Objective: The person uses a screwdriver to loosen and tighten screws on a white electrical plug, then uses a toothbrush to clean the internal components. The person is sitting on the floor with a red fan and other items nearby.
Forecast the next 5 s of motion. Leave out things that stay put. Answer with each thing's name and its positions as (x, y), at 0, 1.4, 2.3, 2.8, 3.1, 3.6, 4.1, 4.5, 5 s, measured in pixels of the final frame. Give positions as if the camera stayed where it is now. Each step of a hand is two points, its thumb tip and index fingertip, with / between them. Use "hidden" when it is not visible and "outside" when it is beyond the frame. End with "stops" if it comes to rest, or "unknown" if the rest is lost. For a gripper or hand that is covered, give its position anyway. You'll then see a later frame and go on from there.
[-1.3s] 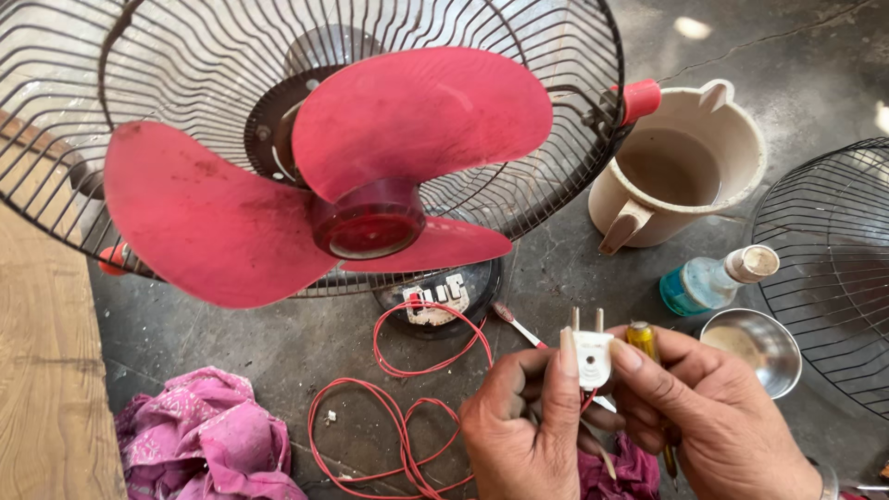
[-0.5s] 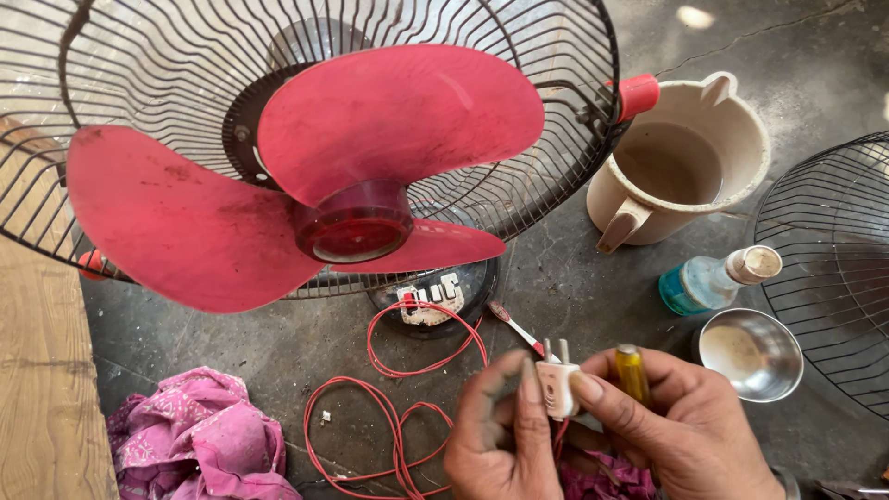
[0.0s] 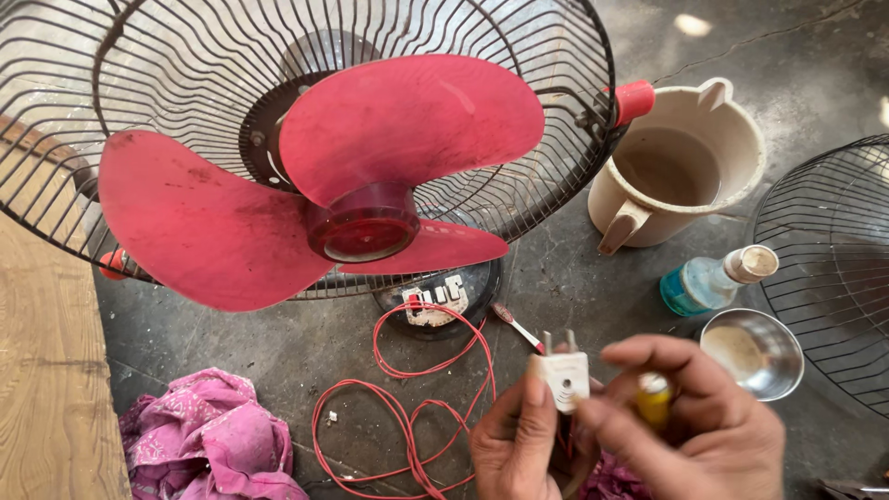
white two-pin plug: (565, 379) (562, 362) (562, 357) (544, 347) (547, 345) (540, 341) (522, 334) (525, 335) (531, 333)
yellow screwdriver: (653, 400) (682, 348) (670, 319) (694, 382) (680, 388) (659, 403) (613, 401) (615, 387) (633, 399)
left hand: (537, 378)/(565, 354) (565, 383)/(553, 380) (569, 381)/(566, 358) (556, 370)/(549, 346) (559, 371)/(553, 346) (552, 367)/(546, 345) (534, 358)/(525, 332) (534, 360)/(520, 334) (540, 369)/(530, 334)
right hand: (594, 410)/(612, 357) (662, 345)/(632, 339) (656, 310)/(614, 304) (697, 378)/(691, 354) (683, 395)/(685, 359) (648, 407)/(659, 373) (599, 413)/(617, 377) (623, 395)/(629, 363) (612, 413)/(620, 373)

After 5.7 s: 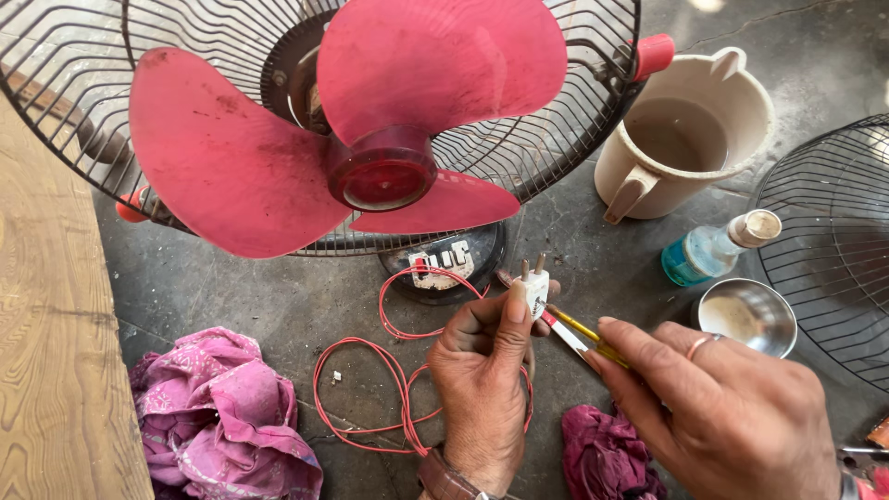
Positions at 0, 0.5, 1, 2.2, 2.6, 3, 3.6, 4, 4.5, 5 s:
white two-pin plug: (535, 292) (547, 295) (554, 294) (545, 296) (543, 299) (545, 302) (552, 285) stops
yellow screwdriver: (608, 349) (641, 361) (638, 344) (621, 342) (634, 346) (601, 339) (646, 334) (631, 347) (624, 326) (622, 326)
left hand: (520, 299)/(532, 302) (532, 301)/(543, 297) (540, 299)/(548, 298) (530, 298)/(539, 306) (527, 302)/(538, 307) (528, 303)/(541, 310) (527, 293)/(543, 285) (530, 288)/(545, 285) (531, 291)/(557, 287) (530, 288)/(558, 282)
right hand: (601, 366)/(613, 323) (603, 365)/(607, 326) (621, 324)/(627, 350) (618, 336)/(606, 310) (603, 348)/(613, 319) (607, 363)/(591, 345) (597, 334)/(620, 311) (610, 342)/(615, 318) (616, 324)/(623, 278) (604, 316)/(618, 291)

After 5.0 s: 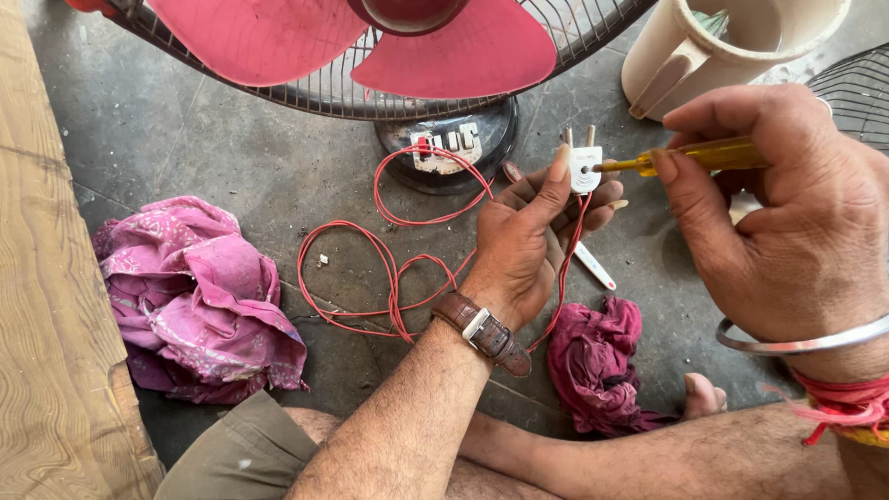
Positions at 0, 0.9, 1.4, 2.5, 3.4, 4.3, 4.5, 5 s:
yellow screwdriver: (685, 158) (667, 160) (671, 142) (670, 140) (664, 135) (660, 148) (697, 130) (631, 198)
left hand: (559, 162)/(585, 165) (560, 170)/(573, 162) (561, 165)/(579, 155) (560, 164)/(565, 148) (557, 164)/(565, 154) stops
right hand: (662, 152)/(690, 114) (641, 174)/(665, 101) (652, 152)/(705, 70) (665, 154)/(744, 56) (669, 138)/(705, 77) (656, 152)/(713, 63) (707, 138)/(762, 53) (562, 212)/(593, 145)

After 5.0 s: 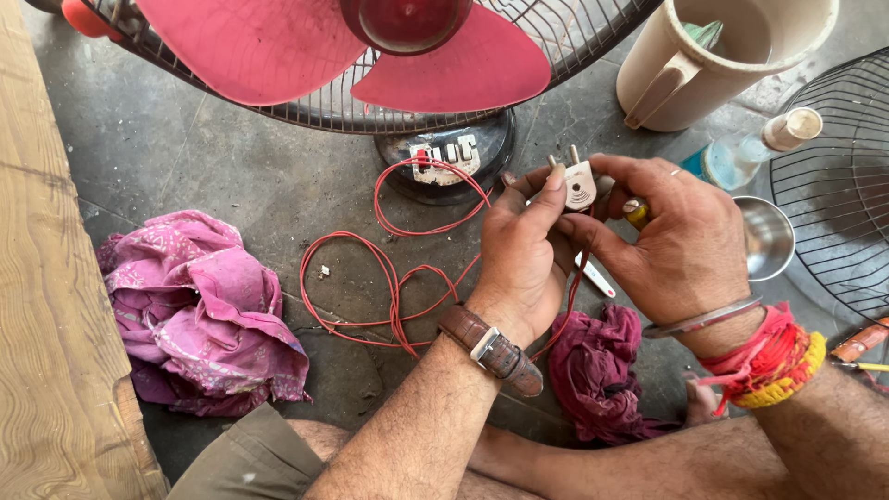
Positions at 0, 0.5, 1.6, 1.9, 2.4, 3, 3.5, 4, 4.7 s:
white two-pin plug: (578, 183) (577, 202) (582, 186) (570, 181) (569, 178) (567, 178) (563, 176) stops
yellow screwdriver: (636, 212) (608, 222) (640, 198) (711, 152) (700, 145) (666, 160) (658, 165) (648, 175) (638, 176)
left hand: (552, 174)/(562, 170) (540, 165)/(582, 163) (558, 172)/(587, 187) (552, 165)/(577, 179) (552, 162)/(571, 173) (551, 169)/(565, 172) (550, 172)/(559, 176) stops
right hand: (565, 227)/(596, 159) (570, 224)/(574, 171) (572, 212)/(593, 169) (717, 108)/(684, 98) (724, 130)/(734, 102) (681, 143)/(697, 123) (662, 151)/(689, 129) (662, 161)/(679, 142) (627, 169)/(665, 145)

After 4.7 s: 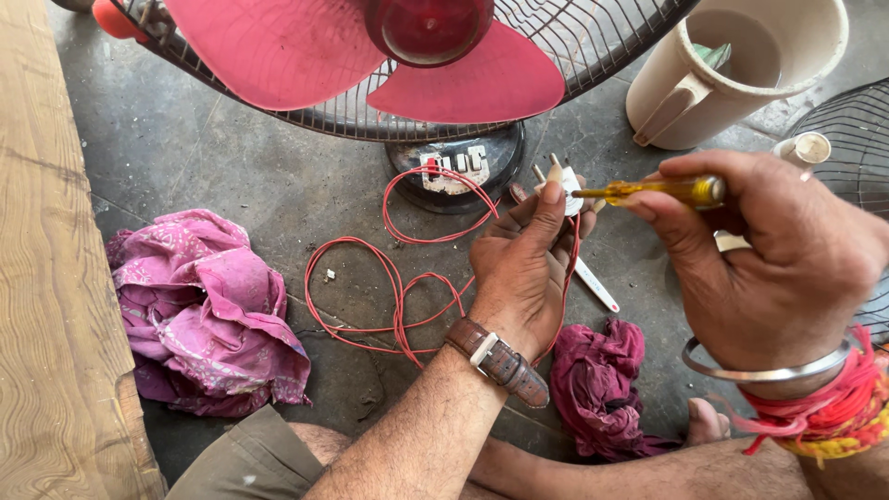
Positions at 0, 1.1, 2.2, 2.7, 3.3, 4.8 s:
yellow screwdriver: (650, 192) (647, 199) (655, 202) (636, 206) (635, 213) (643, 204)
right hand: (639, 185)/(677, 163) (642, 203)/(653, 181) (644, 212)/(649, 178) (632, 212)/(641, 199) (643, 223)/(633, 206) (636, 192)/(657, 187)

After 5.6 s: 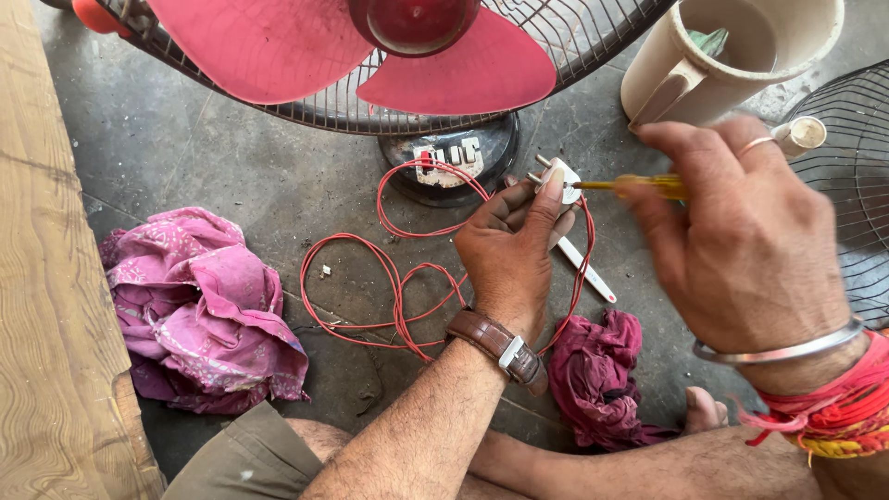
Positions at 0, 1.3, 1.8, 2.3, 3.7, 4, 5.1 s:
white two-pin plug: (564, 182) (563, 184) (566, 185) (565, 183) (565, 183) (560, 188) (547, 200)
yellow screwdriver: (650, 186) (635, 189) (643, 192) (649, 189) (649, 188) (646, 187) (591, 261)
left hand: (556, 182)/(554, 178) (555, 186)/(553, 182) (557, 186)/(555, 182) (556, 183)/(554, 179) (555, 182)/(554, 184) (543, 177)/(542, 184) (531, 185)/(541, 182)
right hand: (639, 186)/(650, 148) (638, 199)/(627, 168) (638, 193)/(640, 147) (644, 191)/(643, 145) (620, 197)/(632, 140) (636, 190)/(651, 133) (598, 215)/(603, 178)

